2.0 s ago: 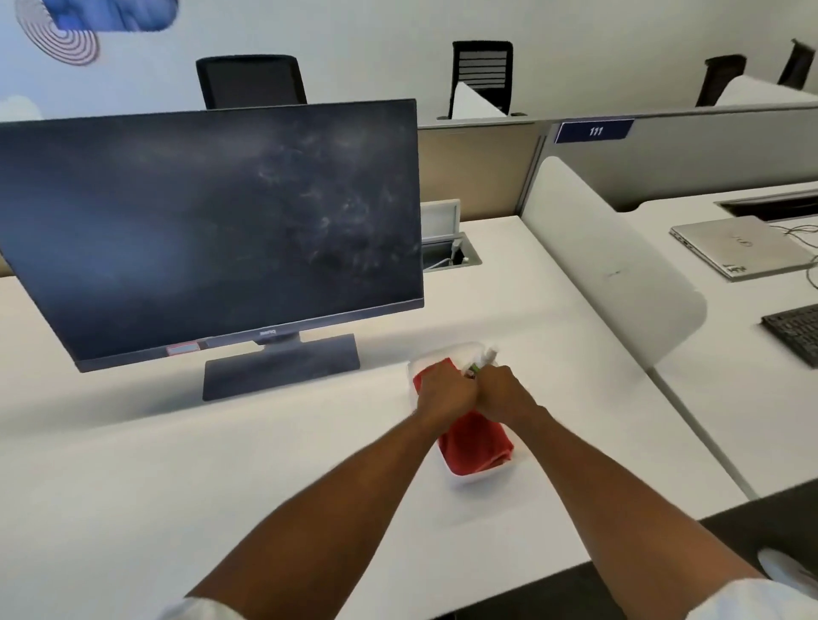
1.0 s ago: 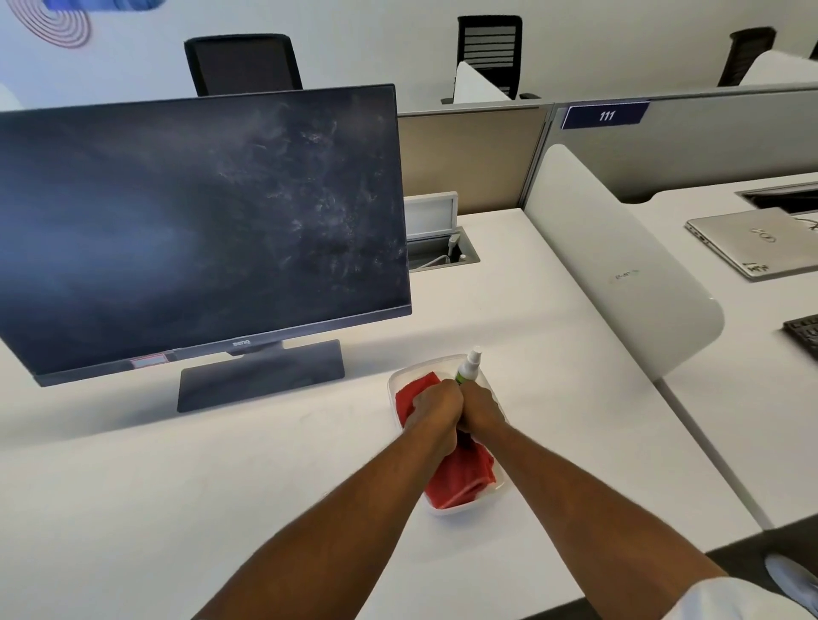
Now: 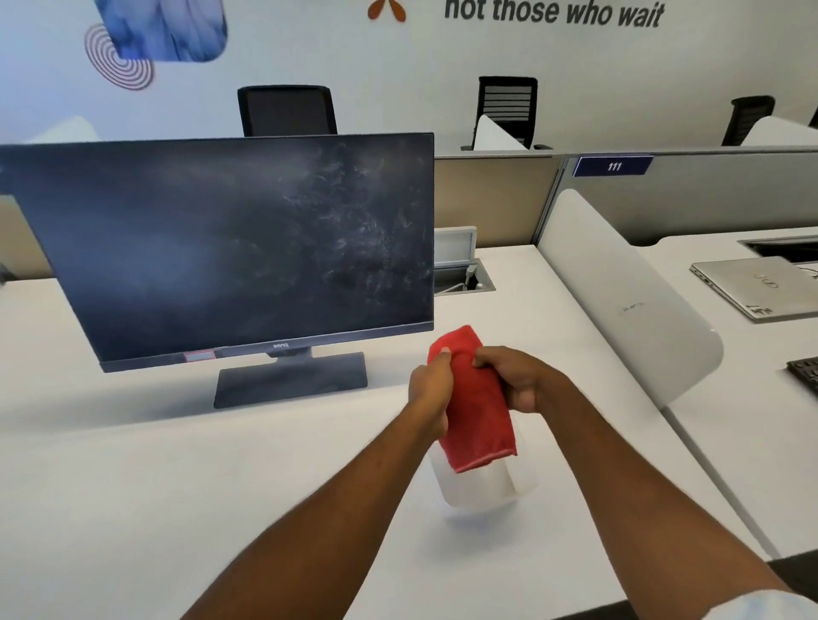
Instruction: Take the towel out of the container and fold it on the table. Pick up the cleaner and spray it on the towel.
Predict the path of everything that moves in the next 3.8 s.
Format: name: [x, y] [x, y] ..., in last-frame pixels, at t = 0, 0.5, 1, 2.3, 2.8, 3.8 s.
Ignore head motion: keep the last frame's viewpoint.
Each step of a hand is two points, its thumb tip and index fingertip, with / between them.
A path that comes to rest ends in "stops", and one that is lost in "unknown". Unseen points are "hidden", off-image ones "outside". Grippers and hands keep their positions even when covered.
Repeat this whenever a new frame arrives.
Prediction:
red towel: [473, 399] [392, 363] [314, 430] [298, 479] stops
left hand: [444, 349]/[449, 363] [385, 346]/[372, 324] [297, 423]/[297, 388] [291, 461]/[280, 422] [314, 395]/[311, 377] [468, 365]/[467, 351]
right hand: [472, 365]/[460, 367] [396, 347]/[402, 325] [324, 422]/[323, 370] [305, 475]/[316, 415] [334, 393]/[346, 366] [480, 358]/[488, 355]

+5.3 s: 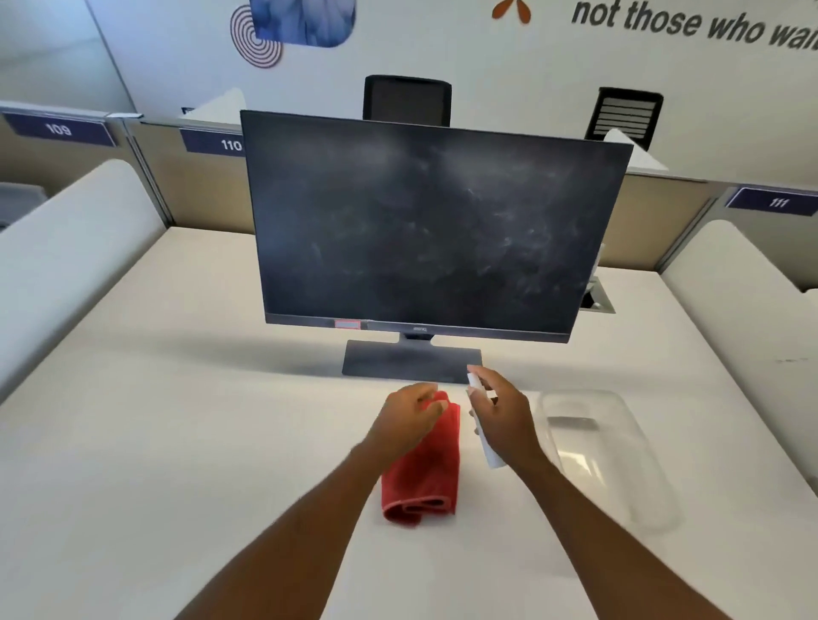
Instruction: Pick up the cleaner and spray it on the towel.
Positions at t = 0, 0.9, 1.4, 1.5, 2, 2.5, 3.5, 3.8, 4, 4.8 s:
small white spray bottle: [486, 424] [448, 431] [447, 419] [447, 418] [456, 407] [451, 432] [507, 419] [507, 428] [514, 451] [524, 464]
left hand: [445, 401]/[439, 388] [434, 487]/[396, 412] stops
right hand: [475, 387]/[470, 367] [444, 434]/[443, 423] [441, 418]/[441, 408] [442, 417]/[442, 409] [451, 402]/[453, 395] [443, 433]/[444, 425] [499, 418]/[507, 415] [508, 436]/[506, 421] [516, 437]/[513, 424] [532, 457]/[525, 440]

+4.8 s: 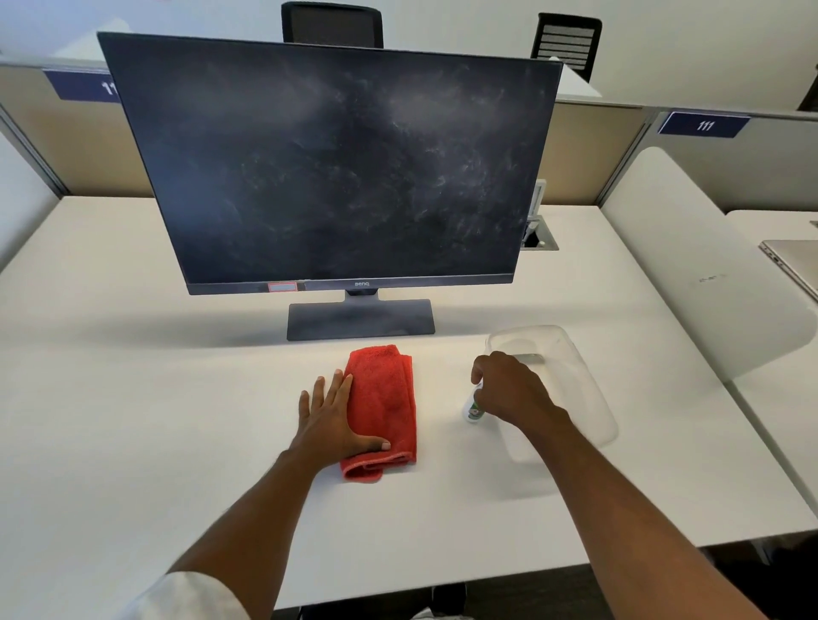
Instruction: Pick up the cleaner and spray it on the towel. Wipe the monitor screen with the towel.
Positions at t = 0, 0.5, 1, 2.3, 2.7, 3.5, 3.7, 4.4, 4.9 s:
red towel: [380, 412] [380, 412] [379, 412] [418, 307] [465, 257] [531, 89] [520, 109] [478, 109] [510, 123]
left hand: [391, 440]/[349, 371] [369, 390]/[341, 366] [361, 382]/[349, 397] [410, 287]/[408, 272] [420, 206]/[422, 208] [414, 34]/[404, 72] [413, 29]/[408, 74] [421, 30]/[405, 72] [432, 36]/[403, 76]
right hand: [482, 397]/[475, 382] [407, 350]/[418, 345] [390, 392]/[411, 390] [421, 291]/[410, 293] [477, 234]/[464, 236] [496, 118]/[539, 84] [450, 118]/[510, 78] [433, 110]/[477, 57] [468, 118]/[505, 77]

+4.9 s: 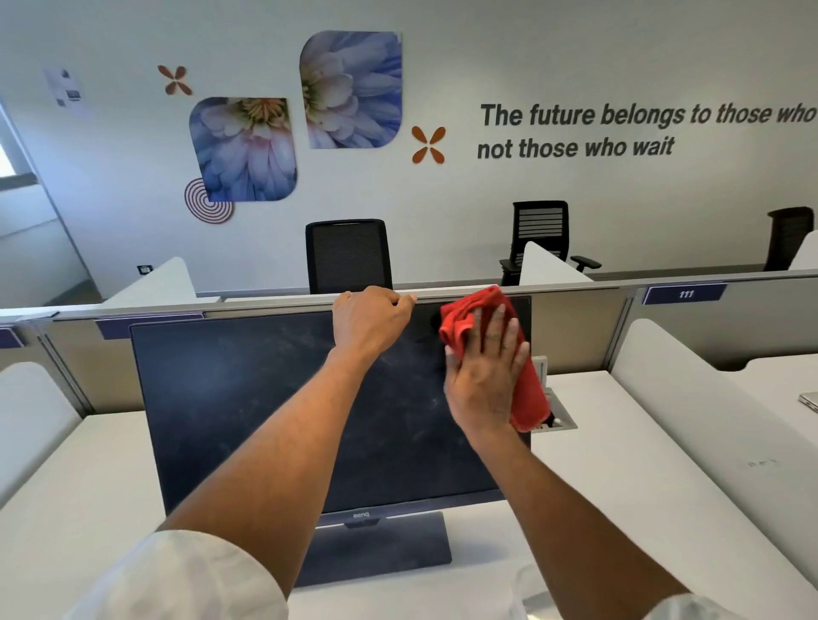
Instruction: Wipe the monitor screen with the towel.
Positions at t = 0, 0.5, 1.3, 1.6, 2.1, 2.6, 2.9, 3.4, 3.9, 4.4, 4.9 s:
red towel: [492, 348] [464, 342] [447, 345] [524, 363] [415, 417] [513, 371] [442, 371] [514, 340] [498, 450] [489, 330] [468, 348]
left hand: [409, 292]/[387, 326] [411, 278]/[388, 326] [424, 274]/[392, 328] [418, 276]/[392, 325] [409, 279]/[393, 323] [413, 281]/[394, 312] [422, 284]/[400, 330] [424, 287]/[412, 303] [424, 287]/[411, 300] [422, 287]/[410, 316] [418, 278]/[387, 326]
right hand: [452, 347]/[481, 311] [443, 331]/[466, 298] [401, 351]/[428, 308] [508, 362]/[542, 340] [383, 443]/[394, 395] [496, 365]/[542, 348] [395, 380]/[423, 334] [490, 325]/[525, 301] [466, 443]/[506, 421] [456, 307]/[491, 280] [442, 344]/[466, 308]

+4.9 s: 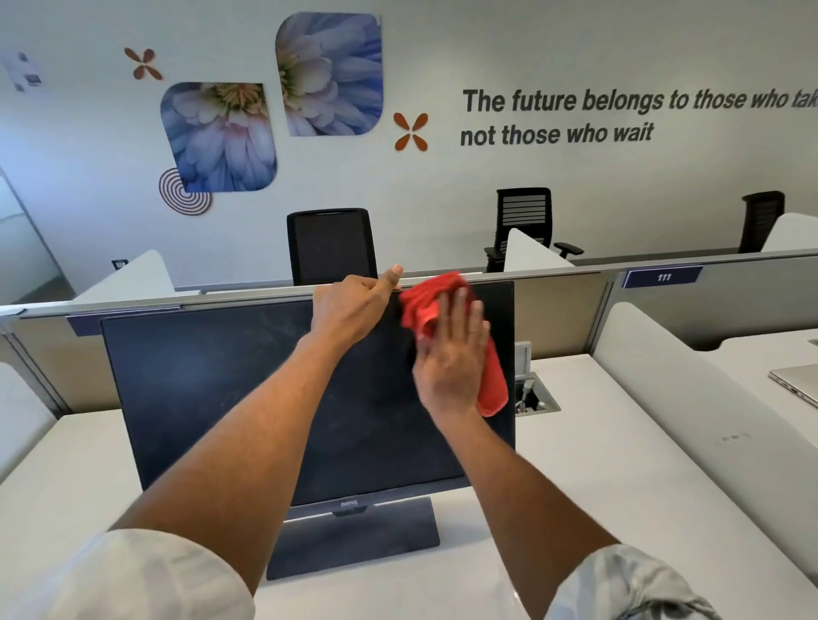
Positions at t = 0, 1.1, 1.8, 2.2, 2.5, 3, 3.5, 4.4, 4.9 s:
red towel: [451, 335] [501, 369] [462, 466] [468, 468] [478, 475] [458, 490] [420, 495] [432, 468] [439, 453]
right hand: [425, 332]/[449, 295] [475, 346]/[511, 336] [441, 466]/[465, 459] [452, 461]/[477, 457] [484, 460]/[496, 467] [470, 471]/[474, 476] [434, 475]/[440, 480] unknown

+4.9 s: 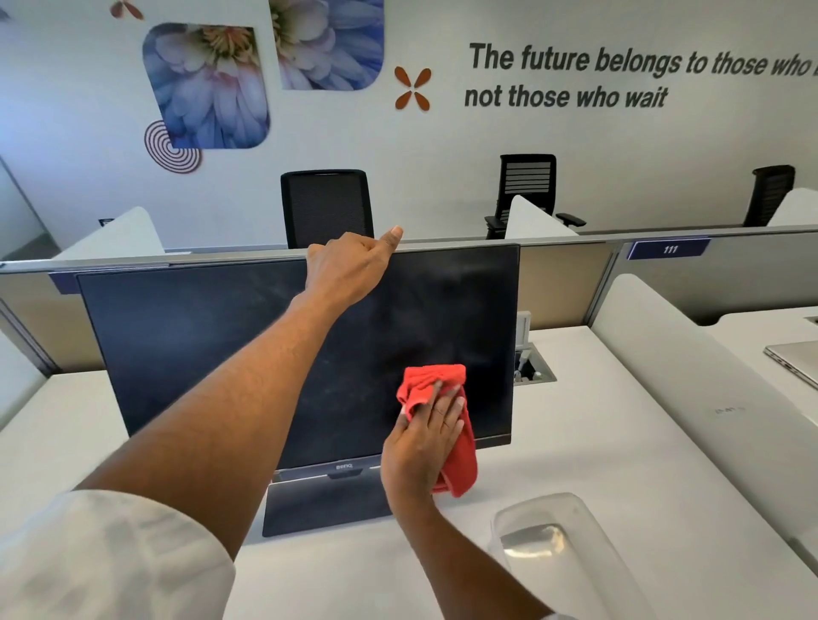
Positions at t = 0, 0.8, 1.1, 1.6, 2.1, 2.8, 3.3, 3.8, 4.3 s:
red towel: [436, 419] [405, 422] [436, 392] [432, 422] [503, 266] [423, 316] [318, 348] [444, 295] [374, 301]
left hand: [399, 226]/[367, 272] [402, 228]/[367, 272] [399, 228]/[368, 283] [400, 224]/[370, 270] [377, 227]/[380, 247] [343, 223]/[312, 276] [336, 224]/[322, 280] stops
right hand: [404, 413]/[439, 389] [372, 445]/[364, 403] [415, 402]/[422, 357] [398, 435]/[415, 391] [482, 230]/[501, 216] [417, 319]/[443, 283] [267, 330]/[300, 279] [433, 277]/[489, 266] [345, 290]/[369, 246]

